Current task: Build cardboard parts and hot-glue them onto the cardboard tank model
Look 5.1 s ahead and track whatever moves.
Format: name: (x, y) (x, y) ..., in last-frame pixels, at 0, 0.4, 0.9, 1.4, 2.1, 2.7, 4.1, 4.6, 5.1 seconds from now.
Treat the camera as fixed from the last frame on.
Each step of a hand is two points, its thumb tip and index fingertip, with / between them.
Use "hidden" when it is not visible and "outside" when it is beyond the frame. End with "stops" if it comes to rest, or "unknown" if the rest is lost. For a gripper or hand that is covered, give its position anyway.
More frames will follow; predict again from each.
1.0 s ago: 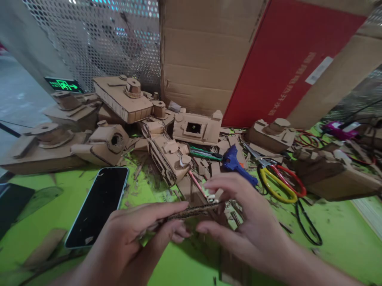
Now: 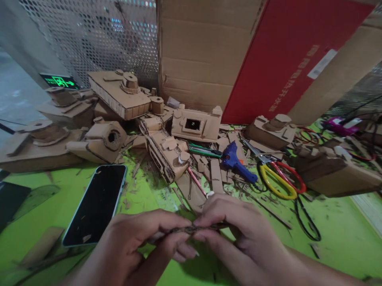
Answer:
scissors with red and yellow handles: (267, 164) (267, 164) (267, 164) (267, 164) (267, 164) (267, 164) hidden (335, 149) (279, 191)
small cardboard strip: (189, 230) (189, 229) (190, 224) (191, 227) (191, 225) (192, 231) (179, 194) (175, 191) (172, 190)
left hand: (192, 236)/(204, 236) (192, 240)/(199, 238) (191, 231)/(200, 226) (196, 231)/(198, 236) (190, 235)/(196, 227) (189, 237)/(192, 248) (170, 204)/(166, 228) (167, 204)/(166, 226) (161, 204)/(165, 220)
right hand: (197, 229)/(199, 236) (194, 230)/(196, 233) (195, 225)/(196, 227) (195, 226)/(197, 235) (192, 227)/(196, 231) (189, 238)/(193, 240) unknown

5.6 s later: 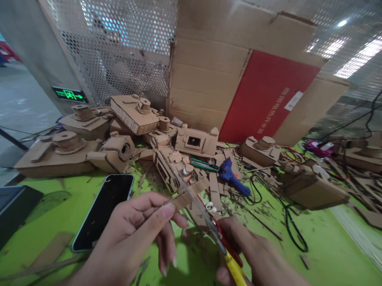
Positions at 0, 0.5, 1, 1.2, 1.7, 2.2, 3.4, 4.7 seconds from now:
scissors with red and yellow handles: (218, 240) (229, 222) (223, 200) (229, 201) (229, 199) (227, 192) (217, 200) (209, 233)
small cardboard strip: (184, 199) (187, 206) (193, 222) (193, 225) (197, 220) (194, 220) (188, 213) (162, 186)
left hand: (181, 203)/(182, 224) (192, 212)/(189, 227) (197, 226)/(205, 231) (200, 236)/(204, 233) (204, 229)/(196, 240) (203, 232)/(199, 230) (195, 217)/(197, 225) (162, 190)/(165, 202)
right hand: (213, 272)/(214, 246) (208, 238)/(222, 236) (197, 227)/(215, 211) (200, 227)/(218, 210) (201, 227)/(217, 209) (199, 221)/(215, 211) (195, 231)/(208, 211) (209, 283)/(204, 231)

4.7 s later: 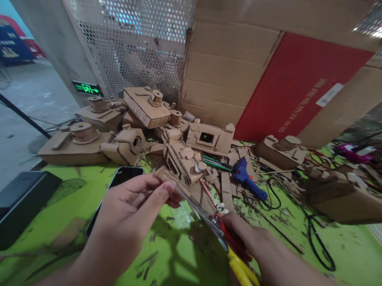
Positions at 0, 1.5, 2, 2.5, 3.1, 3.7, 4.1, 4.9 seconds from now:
scissors with red and yellow handles: (221, 236) hidden (222, 233) (222, 237) (220, 235) (255, 200) (286, 178) (279, 190)
small cardboard strip: (173, 182) (173, 183) (173, 184) (177, 190) (181, 200) (190, 212) (193, 211) (200, 223)
left hand: (173, 186)/(176, 199) (174, 185)/(178, 198) (178, 187)/(182, 199) (181, 192)/(189, 200) (187, 200)/(192, 214) (195, 208)/(197, 229) (196, 212)/(200, 222) (209, 228)/(217, 231)

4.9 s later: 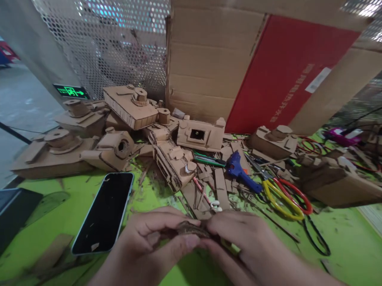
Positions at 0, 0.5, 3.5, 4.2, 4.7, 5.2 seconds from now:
blue hot glue gun: (238, 169) (238, 169) (238, 169) (238, 169) (251, 165) (295, 149)
small cardboard strip: (191, 230) (181, 215) (191, 230) (195, 227) (186, 208) (182, 200)
small cardboard strip: (193, 224) (215, 208) hidden hidden hidden hidden
long wide cardboard strip: (220, 184) (220, 184) (220, 184) (220, 184) (232, 176) (250, 135)
left hand: (200, 236)/(207, 240) (183, 206)/(183, 225) (194, 221)/(193, 242) (194, 220)/(194, 222) (183, 203)/(185, 204) (179, 198)/(179, 199)
right hand: (201, 236)/(213, 257) (215, 218)/(216, 213) (212, 244)/(208, 228) (217, 194)/(211, 196) (249, 174)/(249, 168) (274, 158)/(269, 158)

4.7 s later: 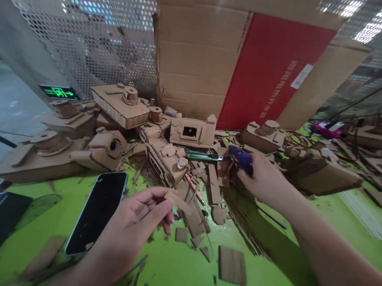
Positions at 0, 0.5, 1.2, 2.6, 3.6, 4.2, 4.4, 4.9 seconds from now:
blue hot glue gun: (241, 160) (278, 141) (261, 168) (243, 212) (244, 211) (244, 217) (244, 211) (244, 201)
small cardboard strip: (178, 203) (174, 196) (185, 215) (183, 207) (179, 202) (183, 208) (179, 200) (177, 198)
long wide cardboard strip: (224, 171) (238, 131) (209, 165) (201, 190) stops
left hand: (175, 198)/(178, 199) (170, 193)/(172, 195) (181, 211)/(181, 209) (177, 215)/(184, 200) (171, 211)/(178, 199) (179, 216)/(185, 202) (172, 209)/(176, 197) (171, 207)/(172, 195)
right hand: (240, 169)/(240, 163) (260, 151)/(256, 152) (242, 174)/(247, 177) (226, 226)/(238, 223) (223, 222)/(247, 227) (220, 235)/(249, 231) (223, 223)/(248, 229) (227, 218)/(238, 217)

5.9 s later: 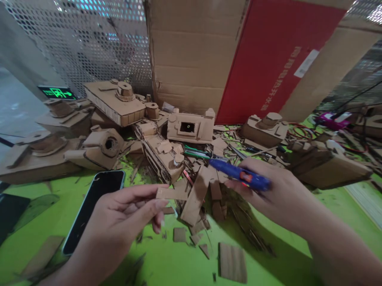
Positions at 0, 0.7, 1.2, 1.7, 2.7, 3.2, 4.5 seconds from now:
blue hot glue gun: (239, 174) (230, 176) (230, 176) (230, 176) (230, 176) (230, 176) (234, 185)
small cardboard strip: (172, 194) (174, 210) (171, 201) (182, 210) (183, 213) (184, 213) (176, 206)
small cardboard strip: hidden hidden (189, 199) (185, 208) (185, 211) (186, 211) (177, 205)
left hand: (168, 201)/(166, 190) (170, 208)/(171, 198) (174, 208)/(171, 193) (185, 219)/(182, 204) (179, 216)/(180, 211) (182, 216)/(182, 211) (177, 200)/(178, 192)
right hand: (228, 183)/(242, 185) (184, 223)/(189, 241) (198, 198)/(207, 202) (197, 205)/(200, 208) (195, 212)/(195, 216) (197, 210)/(197, 220) (229, 197)/(228, 185)

